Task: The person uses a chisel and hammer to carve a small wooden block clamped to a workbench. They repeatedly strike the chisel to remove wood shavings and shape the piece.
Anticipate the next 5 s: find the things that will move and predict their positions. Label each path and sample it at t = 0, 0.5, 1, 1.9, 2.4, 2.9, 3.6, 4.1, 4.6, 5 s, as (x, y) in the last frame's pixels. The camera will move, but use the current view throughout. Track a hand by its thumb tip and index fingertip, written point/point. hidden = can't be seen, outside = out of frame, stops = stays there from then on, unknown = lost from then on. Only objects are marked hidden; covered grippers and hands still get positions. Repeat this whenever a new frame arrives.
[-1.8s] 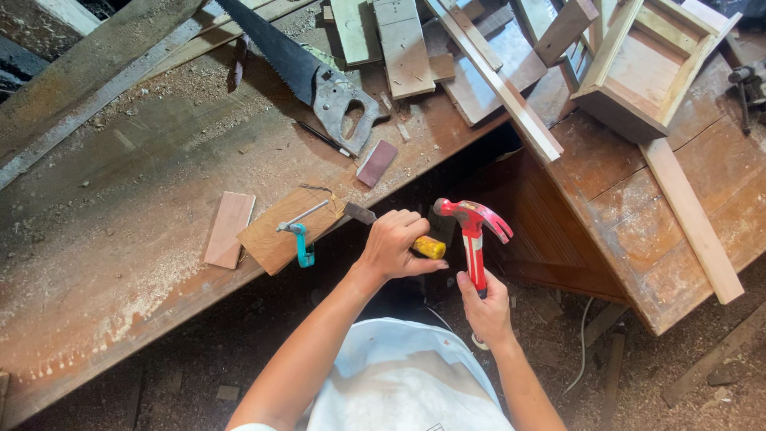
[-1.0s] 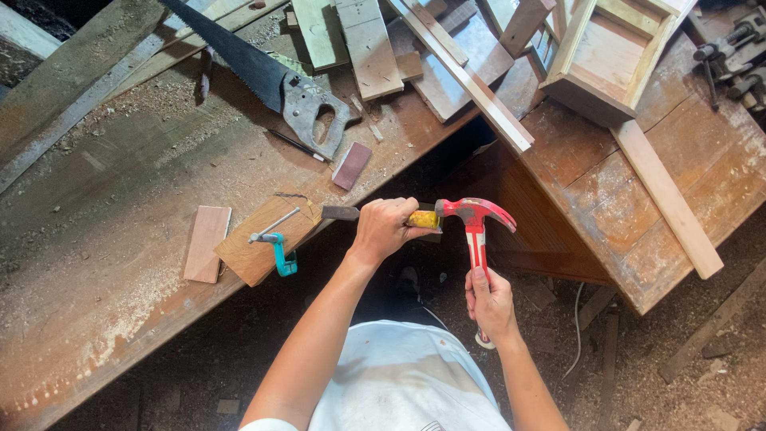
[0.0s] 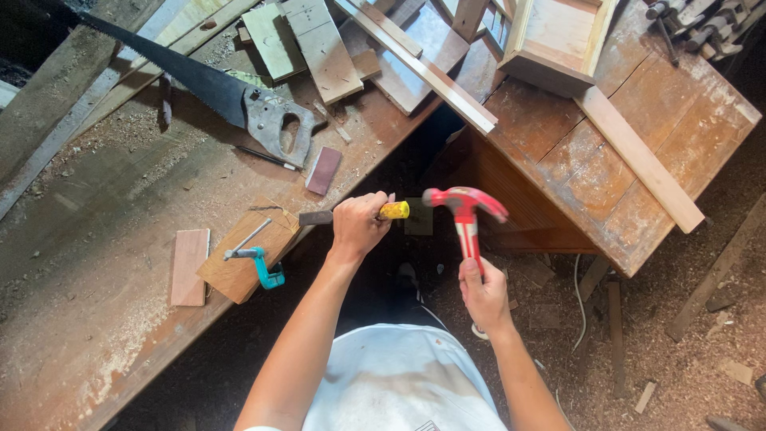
chisel with yellow handle: (354, 214) (352, 214) (357, 212) (358, 211) (357, 208) (358, 204) (353, 207) (347, 204) (340, 209) (339, 210)
red claw hammer: (470, 247) (452, 254) (455, 253) (492, 245) (460, 247) (475, 245) (462, 248) (463, 235) (465, 215) (486, 211)
left hand: (395, 197)/(380, 211) (394, 195)/(379, 209) (396, 198)/(383, 208) (398, 201)/(387, 206) (398, 201)/(387, 203) (395, 198)/(389, 199) (394, 192)/(382, 201) (379, 187)/(376, 182) (373, 191)/(372, 186) (368, 191)/(369, 188)
right hand: (466, 261)/(460, 279) (452, 266)/(449, 285) (458, 267)/(450, 285) (476, 258)/(460, 276) (459, 257)/(451, 279) (475, 253)/(460, 272) (460, 253)/(455, 277) (463, 240)/(456, 265) (463, 226)/(456, 249) (480, 220)/(464, 242)

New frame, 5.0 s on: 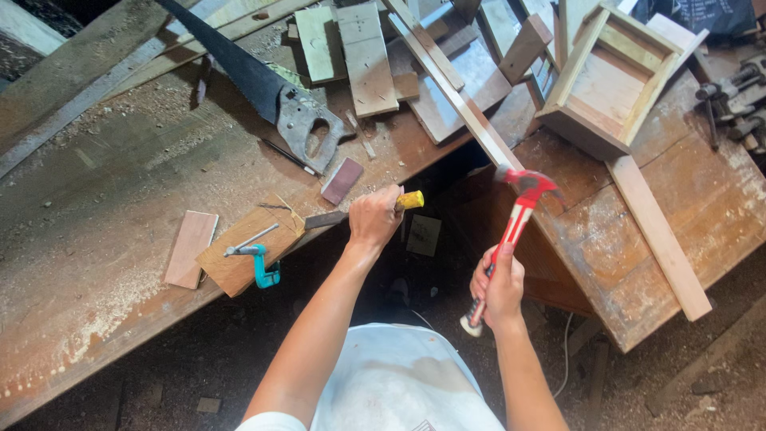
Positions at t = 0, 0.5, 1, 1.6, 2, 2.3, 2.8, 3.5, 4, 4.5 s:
red claw hammer: (507, 242) (468, 246) (473, 246) (527, 231) (511, 244) (509, 238) (456, 243) (464, 252) (496, 251) (481, 264)
left hand: (395, 198)/(397, 195) (396, 197)/(397, 193) (396, 200)/(396, 195) (396, 200)/(395, 197) (395, 205)/(395, 198) (394, 199)/(394, 193) (398, 198)/(395, 196) (394, 199)/(393, 194) (398, 200)/(396, 199) (401, 221)/(395, 219)
right hand: (499, 249)/(479, 267) (470, 253)/(458, 275) (472, 253)/(458, 272) (515, 244)/(490, 261) (495, 249)/(477, 267) (496, 244)/(478, 263) (454, 247)/(445, 270) (460, 259)/(458, 283) (481, 258)/(465, 277) (475, 264)/(463, 285)

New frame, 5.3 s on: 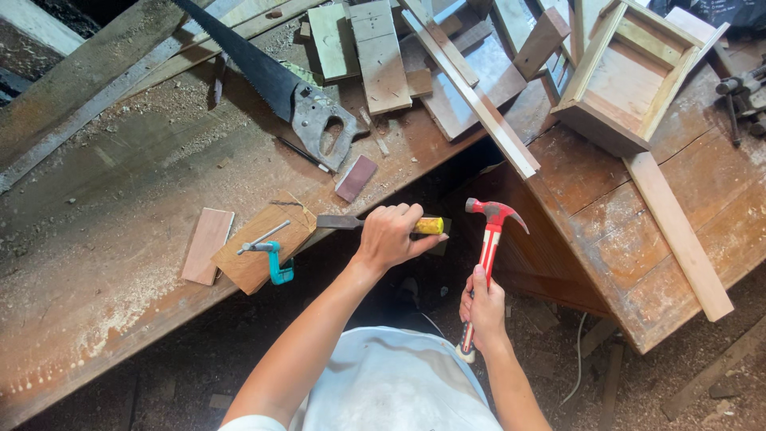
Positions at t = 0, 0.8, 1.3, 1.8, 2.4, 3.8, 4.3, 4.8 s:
chisel with yellow handle: (381, 224) (395, 241) (389, 239) (389, 224) (388, 217) (382, 213) stops
red claw hammer: (485, 266) (485, 265) (481, 263) (480, 263) (483, 263) (501, 254) (495, 259) (478, 262)
left hand: (444, 237)/(413, 224) (446, 271)/(413, 253) (444, 264)/(410, 250) (445, 235)/(417, 223) (454, 230)/(420, 207) (439, 217)/(413, 208) stops
right hand: (480, 265)/(470, 288) (480, 264)/(470, 286) (476, 265)/(467, 287) (476, 263)/(467, 286) (479, 263)/(469, 286) (499, 253)/(481, 278) (496, 254)/(479, 278) (482, 258)/(471, 286)

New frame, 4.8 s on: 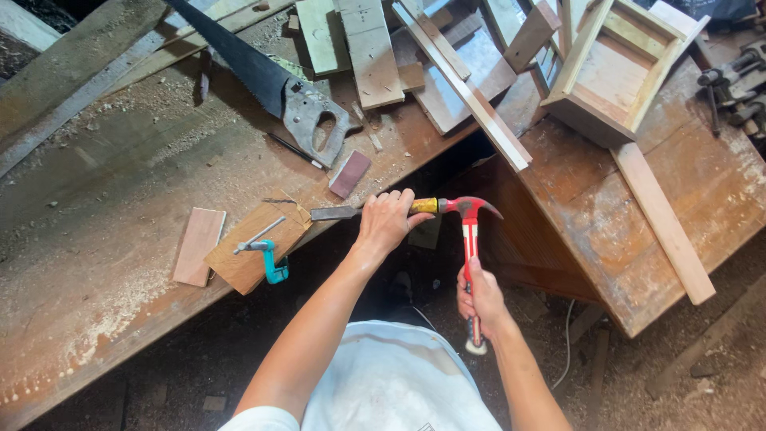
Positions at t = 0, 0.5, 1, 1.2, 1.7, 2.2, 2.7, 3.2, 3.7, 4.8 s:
red claw hammer: (472, 260) (498, 253) (476, 258) (464, 258) (489, 250) (465, 263) (485, 253) (506, 250) (508, 253) (493, 237)
left hand: (430, 217)/(408, 206) (428, 217)/(405, 207) (429, 218)/(404, 206) (427, 217)/(403, 206) (427, 218)/(403, 208) (427, 213)/(403, 203) (421, 214)/(401, 203) (421, 216)/(400, 201) (407, 211)/(395, 201) (400, 204)/(394, 198)
right hand: (476, 255)/(464, 284) (490, 256)/(471, 277) (480, 255)/(464, 278) (481, 255)/(464, 276) (492, 250)/(471, 273) (471, 263)/(460, 283) (491, 251)/(475, 275) (509, 249)/(486, 268) (513, 253)/(489, 273) (489, 236)/(472, 250)

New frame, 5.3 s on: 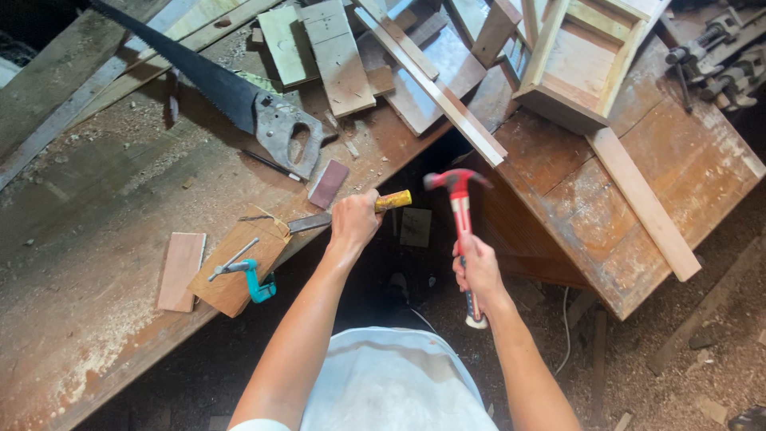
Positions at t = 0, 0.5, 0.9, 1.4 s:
red claw hammer: (464, 236) (451, 243) (486, 236) (460, 242)

